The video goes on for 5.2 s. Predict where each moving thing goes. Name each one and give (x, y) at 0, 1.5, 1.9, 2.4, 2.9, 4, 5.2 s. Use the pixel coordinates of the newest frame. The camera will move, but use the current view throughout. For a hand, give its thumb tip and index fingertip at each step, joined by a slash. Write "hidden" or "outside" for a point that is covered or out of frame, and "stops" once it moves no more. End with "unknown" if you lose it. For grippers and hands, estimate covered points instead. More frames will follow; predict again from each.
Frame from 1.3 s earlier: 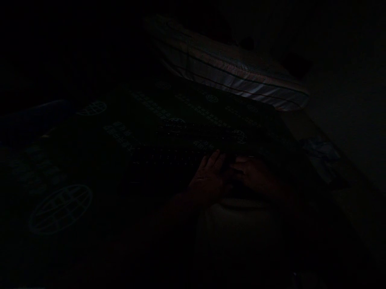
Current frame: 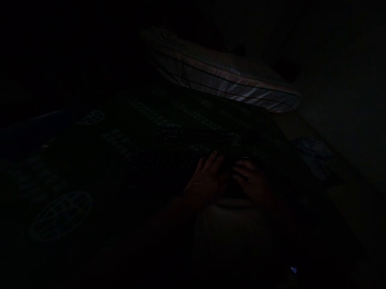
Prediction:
left hand: (226, 185)/(228, 174) (226, 186)/(227, 180) (225, 185)/(227, 179) (224, 184)/(226, 179) (214, 172)/(216, 167) (211, 168)/(213, 167) (209, 168)/(212, 167)

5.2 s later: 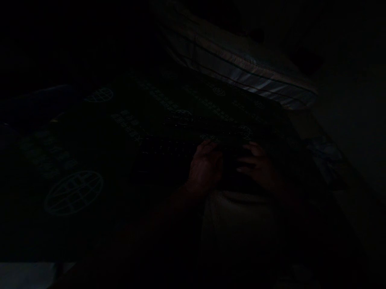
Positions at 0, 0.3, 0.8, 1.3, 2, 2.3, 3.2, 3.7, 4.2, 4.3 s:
right hand: (238, 168)/(236, 162) (238, 168)/(234, 163) (239, 168)/(234, 164) (239, 168)/(234, 166) (239, 169)/(237, 170) (239, 172)/(236, 172) (239, 176)/(236, 167) (236, 176)/(236, 167) (239, 172)/(235, 165) (240, 170)/(234, 165)

